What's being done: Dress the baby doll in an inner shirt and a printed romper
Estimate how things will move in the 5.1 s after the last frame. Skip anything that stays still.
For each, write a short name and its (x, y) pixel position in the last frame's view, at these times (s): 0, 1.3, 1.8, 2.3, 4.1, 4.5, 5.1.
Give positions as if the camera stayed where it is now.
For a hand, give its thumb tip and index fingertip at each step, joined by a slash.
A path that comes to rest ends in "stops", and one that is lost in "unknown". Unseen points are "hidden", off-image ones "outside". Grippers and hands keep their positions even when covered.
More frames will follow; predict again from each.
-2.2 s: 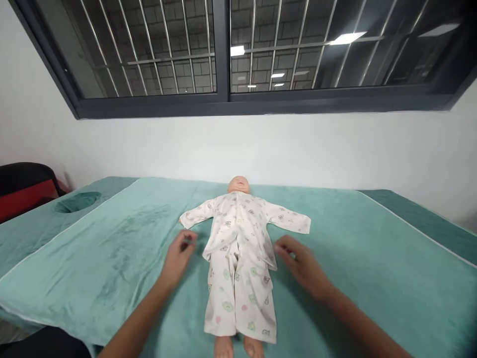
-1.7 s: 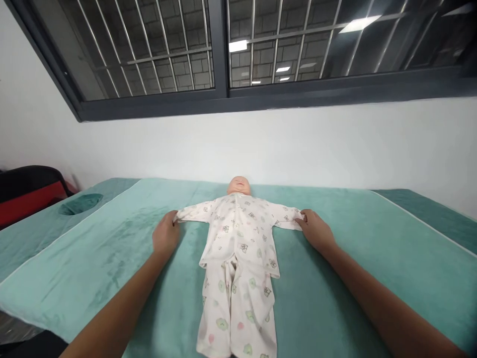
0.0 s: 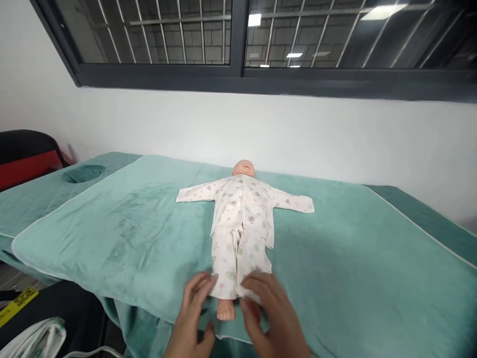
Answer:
white romper with teal print: (34, 341) (34, 341) (34, 341) (34, 341) (34, 341) (136, 273) (259, 214)
left hand: (211, 309)/(217, 278) (238, 321)/(243, 296) (243, 320)/(254, 317) (211, 274)/(213, 267) unknown
right hand: (251, 302)/(243, 293) (261, 312)/(258, 295) unknown

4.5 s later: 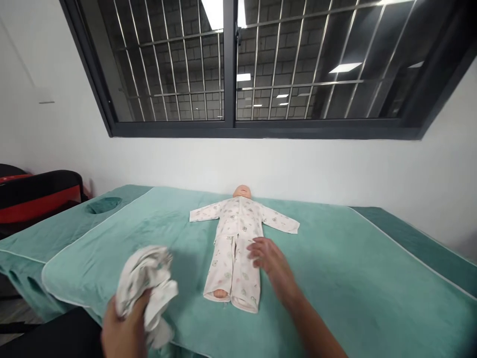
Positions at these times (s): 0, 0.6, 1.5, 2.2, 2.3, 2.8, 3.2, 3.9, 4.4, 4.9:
printed button-up baby shirt: (241, 218) (241, 218) (241, 218) (232, 202) stops
white romper with teal print: (147, 288) (243, 233) (298, 249) (302, 244) stops
left hand: (162, 277)/(152, 269) (237, 246)/(238, 234) (223, 220)/(226, 220) (235, 199)/(241, 197) (235, 199)/(241, 197) (235, 198)/(240, 196) (234, 199)/(241, 195) (236, 202)/(242, 200) (235, 205)/(242, 202) (235, 206)/(242, 202)
right hand: (264, 243)/(254, 241) (242, 247)/(256, 217) (276, 226)/(278, 216) (241, 198)/(243, 201) (242, 199)/(243, 201) (243, 197)/(243, 199) (240, 199)/(243, 202) (249, 199)/(248, 202) (240, 205)/(243, 209) (245, 204)/(246, 207)

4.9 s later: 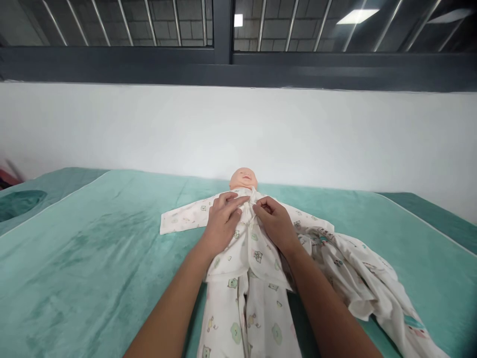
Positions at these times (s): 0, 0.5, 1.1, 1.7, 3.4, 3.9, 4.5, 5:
printed button-up baby shirt: (246, 239) (249, 237) (250, 237) (250, 237) (293, 239) (289, 255) (292, 259) (292, 259)
left hand: (238, 210)/(250, 202) (246, 230)/(254, 227) (245, 229)/(254, 229) (244, 228)/(253, 230) (167, 208)/(166, 205) (213, 215)/(222, 207) (200, 218)/(202, 202) (204, 215)/(202, 202)
right hand: (256, 207)/(259, 212) (264, 222)/(268, 230) (259, 239)/(262, 245) (262, 233)/(266, 237) (326, 228)/(322, 218) (271, 202)/(264, 200) stops

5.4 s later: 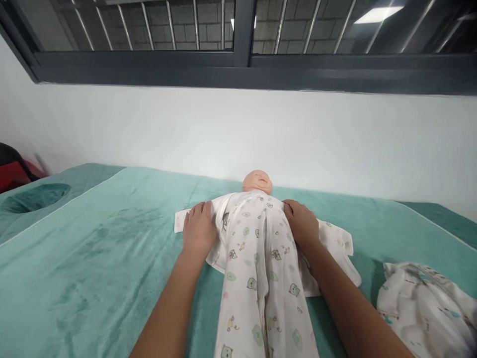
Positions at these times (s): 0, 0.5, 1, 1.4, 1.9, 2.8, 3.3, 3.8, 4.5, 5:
baby doll: (259, 231) (259, 231) (259, 231) (259, 231) (259, 231) (258, 228) (273, 232) (270, 238) (263, 233) (263, 233)
printed button-up baby shirt: (219, 234) (217, 234) (215, 234) (221, 245) (218, 236) (217, 237) (226, 238) (222, 239) (220, 241) (313, 259)
left hand: (204, 220)/(211, 205) (195, 216)/(207, 201) (191, 221)/(200, 203) (218, 210)/(221, 198) (210, 202)/(212, 202) (211, 202)/(213, 208) (202, 211)/(208, 206) (204, 207)/(194, 183) (202, 216)/(207, 205) (224, 219)/(236, 200)
right hand: (287, 205)/(280, 206) (287, 205)/(281, 207) (288, 205)/(281, 207) (287, 205)/(280, 207) (296, 208)/(289, 202) (219, 215)/(220, 213) (232, 202)/(233, 197) (222, 205)/(223, 199) (303, 217)/(292, 208) (311, 217)/(303, 213)

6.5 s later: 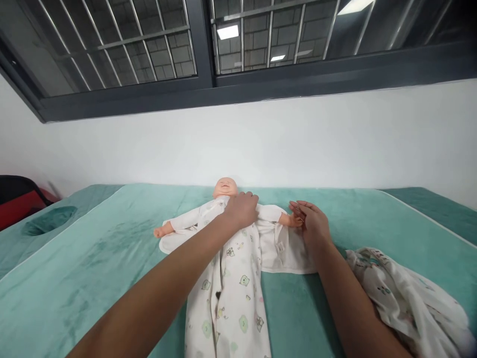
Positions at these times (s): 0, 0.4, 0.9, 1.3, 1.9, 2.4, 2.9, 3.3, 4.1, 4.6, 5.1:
printed baby pants: (229, 288) (229, 288) (223, 281) (225, 286) (223, 289) (224, 296) (224, 324) (219, 343) outside outside hidden
left hand: (256, 211)/(256, 206) (207, 211)/(207, 206) (210, 214)/(207, 214) (212, 216)/(208, 219) (205, 212)/(201, 230) (204, 251)/(199, 241) (199, 256)/(198, 253) (196, 294)/(188, 287) (170, 346)/(170, 342) outside unknown
right hand: (299, 206)/(299, 203) (244, 225)/(241, 212) (242, 227)/(246, 218) (241, 226)/(245, 223) (243, 223)/(251, 226) (244, 252)/(244, 236) (248, 251)/(248, 254) (235, 295)/(246, 285) (234, 344)/(234, 328) outside unknown

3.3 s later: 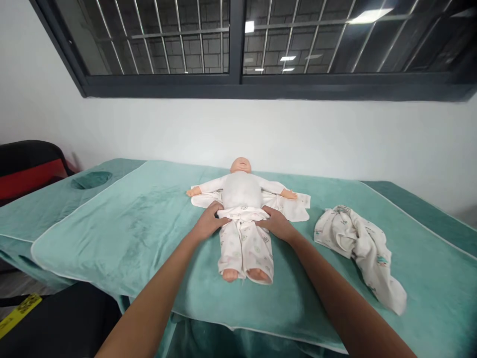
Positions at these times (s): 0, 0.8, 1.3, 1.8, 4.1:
printed baby pants: (244, 244) (244, 242) (247, 264) (259, 284) (206, 235)
left hand: (230, 218)/(224, 216) (222, 234)/(220, 235) (244, 296)/(244, 249) (235, 304)/(258, 257) (236, 190)/(238, 196)
right hand: (254, 221)/(260, 219) (258, 234)/(255, 234) (252, 289)/(257, 269) (292, 297)/(280, 275) (245, 168)/(248, 180)

